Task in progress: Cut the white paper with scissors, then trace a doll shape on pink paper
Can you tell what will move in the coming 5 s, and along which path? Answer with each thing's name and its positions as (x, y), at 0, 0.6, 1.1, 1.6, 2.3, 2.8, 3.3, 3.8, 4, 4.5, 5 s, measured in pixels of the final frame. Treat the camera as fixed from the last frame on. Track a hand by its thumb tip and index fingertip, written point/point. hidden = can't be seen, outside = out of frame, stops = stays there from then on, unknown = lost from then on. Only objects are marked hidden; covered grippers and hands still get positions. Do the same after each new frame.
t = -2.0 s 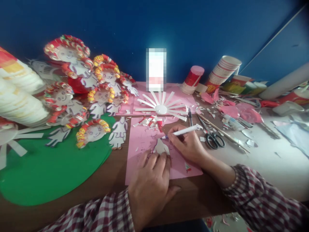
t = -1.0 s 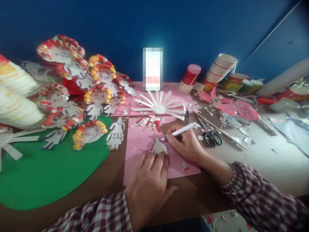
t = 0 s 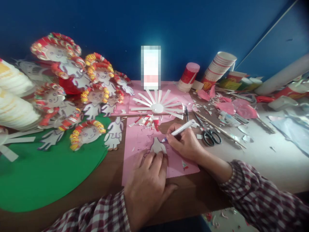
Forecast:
white marker with purple tip: (179, 130) (179, 130) (179, 130) (179, 130) (180, 129) (179, 130) (179, 130) (182, 128) (187, 126) (191, 136) (195, 141)
left hand: (176, 185)/(168, 155) (177, 184)/(168, 156) (176, 185)/(168, 156) (176, 185)/(167, 156) (175, 185)/(167, 157) (175, 184)/(167, 157) (175, 183)/(167, 158) (175, 182)/(168, 157) (175, 183)/(168, 158) (177, 181)/(168, 159) (177, 178)/(169, 159)
right hand: (168, 136)/(169, 137) (168, 136)/(170, 139) (169, 137)/(171, 139) (170, 137)/(172, 139) (170, 136)/(172, 138) (170, 137)/(172, 140) (170, 139)/(173, 142) (173, 132)/(174, 136) (175, 127)/(172, 128) (178, 140)/(180, 140) (179, 144)/(178, 144)

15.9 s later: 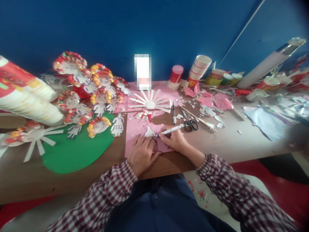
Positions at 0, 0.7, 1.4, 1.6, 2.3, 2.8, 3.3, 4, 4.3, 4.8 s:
white marker with purple tip: (168, 131) (169, 130) (169, 131) (169, 131) (173, 126) (175, 127) (168, 124) (166, 125) stops
right hand: (160, 134)/(161, 136) (160, 135)/(160, 135) (161, 135)/(161, 136) (161, 136)/(162, 136) (165, 129)/(164, 130) (165, 130)/(163, 129) (157, 129)/(157, 129) (157, 130)/(158, 132) stops

